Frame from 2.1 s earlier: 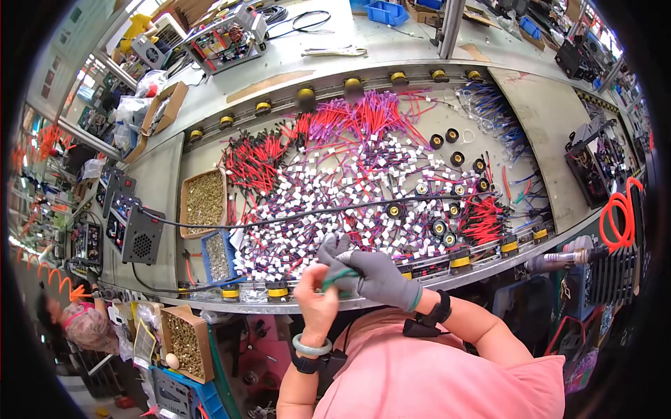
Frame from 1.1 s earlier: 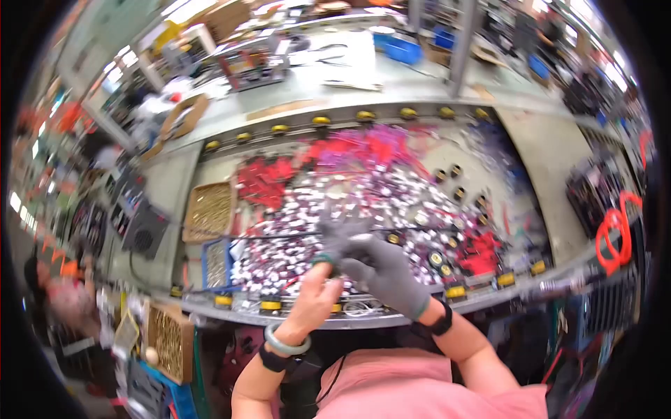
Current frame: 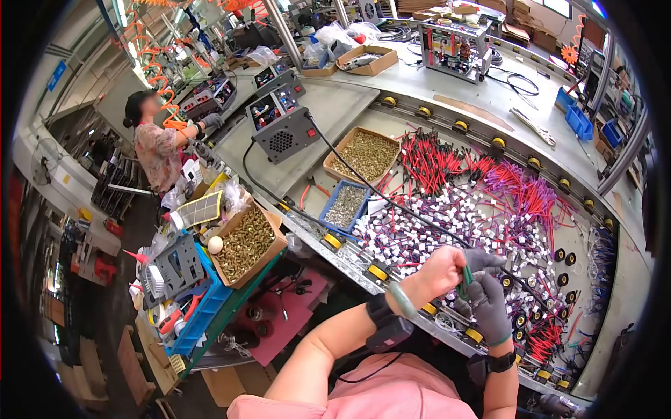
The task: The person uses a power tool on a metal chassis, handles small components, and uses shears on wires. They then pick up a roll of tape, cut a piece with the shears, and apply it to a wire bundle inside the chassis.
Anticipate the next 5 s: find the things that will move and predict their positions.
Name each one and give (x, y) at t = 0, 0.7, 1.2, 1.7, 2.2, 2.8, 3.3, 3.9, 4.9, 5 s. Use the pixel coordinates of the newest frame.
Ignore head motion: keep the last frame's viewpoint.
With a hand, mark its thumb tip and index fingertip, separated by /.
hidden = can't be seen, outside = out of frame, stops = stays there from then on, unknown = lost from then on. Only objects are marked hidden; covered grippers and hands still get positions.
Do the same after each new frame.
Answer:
left hand: (466, 263)/(494, 261) (485, 246)/(502, 237) (503, 262)/(520, 249) (474, 183)/(503, 195) (459, 178)/(495, 186) (431, 186)/(474, 187) (408, 205)/(464, 192) (442, 239)/(459, 250) (465, 282)/(477, 289) (464, 280)/(475, 285)
right hand: (468, 284)/(466, 289) (485, 263)/(487, 270) (463, 270)/(473, 275) (445, 265)/(451, 269) (442, 267)/(446, 273) (421, 281)/(427, 281) (425, 303)/(422, 272) (422, 317)/(430, 316) (477, 292)/(481, 283) (477, 297)/(488, 272)

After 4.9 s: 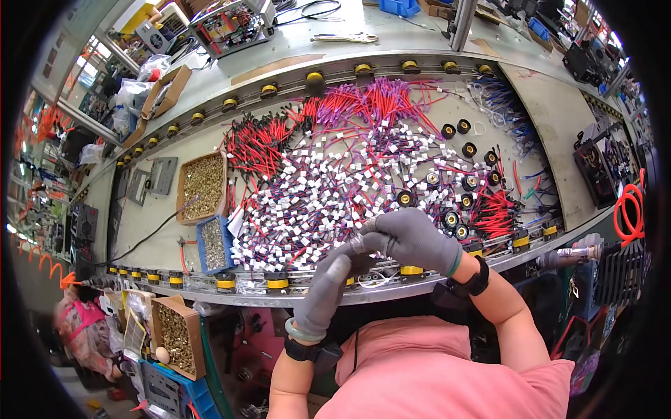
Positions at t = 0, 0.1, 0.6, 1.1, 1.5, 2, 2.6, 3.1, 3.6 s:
large beige pallet board: (554, 139) (554, 139) (554, 139) (554, 139) (554, 139) (554, 139) (565, 132) (534, 132) (483, 143)
metal chassis with purple circuit board: (600, 166) (600, 166) (600, 166) (600, 166) (600, 166) (600, 166) (600, 166) (582, 169) (543, 173)
metal chassis with purple circuit board: hidden hidden hidden hidden hidden (632, 147) (632, 147) (627, 149) (611, 155)
left hand: (338, 254)/(366, 242) (337, 250)/(362, 238) (323, 254)/(377, 234) (352, 269)/(362, 242) (320, 255)/(385, 231) (421, 280)/(423, 270) (272, 232)/(282, 229) (272, 263)/(350, 215) (286, 274)/(338, 265)
right hand: (364, 249)/(365, 233) (364, 258)/(359, 223) (366, 262)/(354, 237) (362, 266)/(347, 247) (356, 264)/(346, 251) (398, 268)/(386, 252) (545, 159)/(548, 157) (507, 165)/(509, 162) (405, 208)/(405, 189)

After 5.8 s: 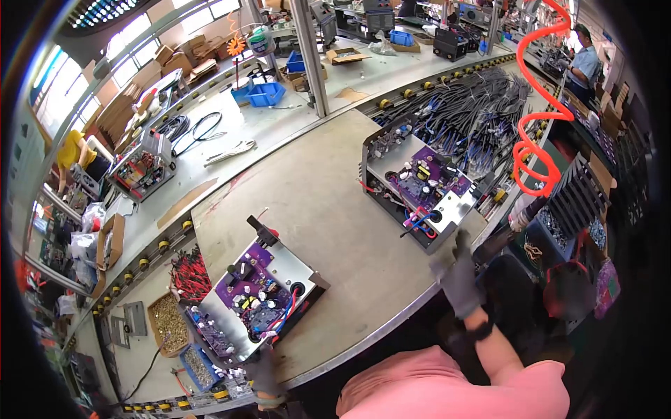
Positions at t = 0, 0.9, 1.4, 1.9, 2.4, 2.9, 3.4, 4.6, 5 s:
metal chassis with purple circuit board: (252, 299) (239, 312) (227, 319) stops
metal chassis with purple circuit board: (419, 186) (367, 192) (349, 206) stops
cutters with red and green handles: (430, 202) (430, 202) (430, 202) (430, 202) (434, 207) (359, 312) (343, 315) (269, 358) (269, 360)
left hand: (262, 344)/(253, 339) (241, 358)/(247, 352) (251, 344)/(256, 340) (237, 361)/(239, 354) (234, 368)/(221, 361) (234, 405)/(204, 398) (243, 398)/(225, 383) (250, 366)/(237, 362) (248, 368)/(237, 362)
right hand: (434, 247)/(448, 229) (415, 216)/(432, 194) (381, 255)/(387, 233) (440, 200)/(440, 192) (449, 208)/(452, 214) (378, 325)/(374, 317) (414, 262)/(374, 294) (305, 364)/(281, 342) (296, 370)/(281, 344)

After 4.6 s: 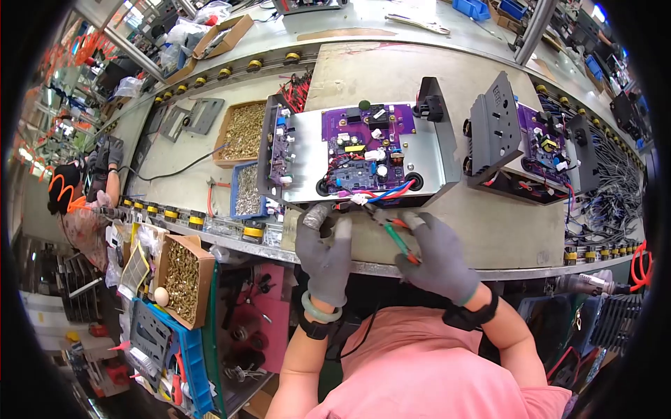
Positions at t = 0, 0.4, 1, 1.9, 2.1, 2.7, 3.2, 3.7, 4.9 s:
metal chassis with purple circuit board: (359, 152) (359, 152) (359, 152) (359, 152) (359, 152) (359, 152) (359, 152) (371, 153) (440, 154)
cutters with red and green handles: (388, 226) (381, 228) (374, 250) (509, 216) (507, 216) (490, 254) (452, 226) (459, 225) (499, 227)
left hand: (344, 223)/(331, 208) (337, 223)/(329, 208) (351, 229)/(365, 226) (489, 230)/(490, 220) (497, 223)/(497, 216) (491, 220)/(495, 217) (300, 240)/(286, 220) (338, 217)/(309, 186) (395, 130)/(397, 100)
right hand: (404, 258)/(405, 217) (387, 258)/(395, 220) (381, 264)/(364, 260) (517, 235)/(518, 233) (517, 234)/(517, 234) (500, 272)/(490, 261) (458, 241)/(462, 205) (479, 221)/(481, 198) (470, 104)/(460, 95)

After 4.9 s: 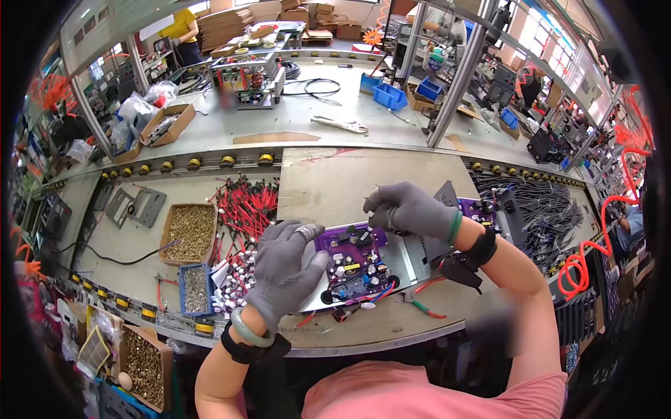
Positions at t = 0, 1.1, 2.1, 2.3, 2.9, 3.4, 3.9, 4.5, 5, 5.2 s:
left hand: (318, 254)/(318, 230) (317, 253)/(320, 237) (321, 250)/(325, 233) (266, 246)/(293, 221) (149, 346)/(186, 300) (220, 410)/(225, 401) outside outside/(222, 417) outside/(228, 411) outside/(229, 413)
right hand: (377, 221)/(369, 213) (381, 216)/(369, 213) (375, 223)/(364, 217) (381, 223)/(364, 211) (398, 261)/(394, 245) (294, 398)/(277, 395) (239, 377)/(227, 375) (240, 374)/(231, 373) (236, 376)/(226, 377) (235, 378)/(226, 379)

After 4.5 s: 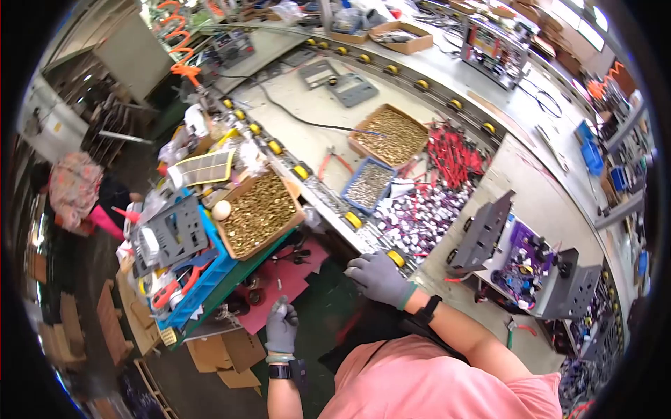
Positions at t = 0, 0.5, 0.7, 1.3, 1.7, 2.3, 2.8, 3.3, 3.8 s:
roll of white tape with yellow core: (146, 285) (146, 285) (146, 285) (146, 285) (145, 287) (144, 289) (149, 323) (312, 337) (314, 309)
left hand: (282, 307)/(283, 298) (294, 311)/(295, 299) (293, 315)/(292, 300) (204, 328)/(205, 324) (139, 275)/(137, 283) (153, 296)/(148, 287) (140, 330)/(158, 323) (275, 353)/(305, 344) (306, 324)/(296, 300)
right hand: (357, 281)/(351, 274) (353, 279)/(346, 275) (351, 281)/(345, 276) (336, 263)/(328, 255) (326, 264)/(319, 261) (321, 266)/(317, 265) (320, 271)/(316, 265) (330, 299)/(313, 289) (338, 303)/(317, 278)

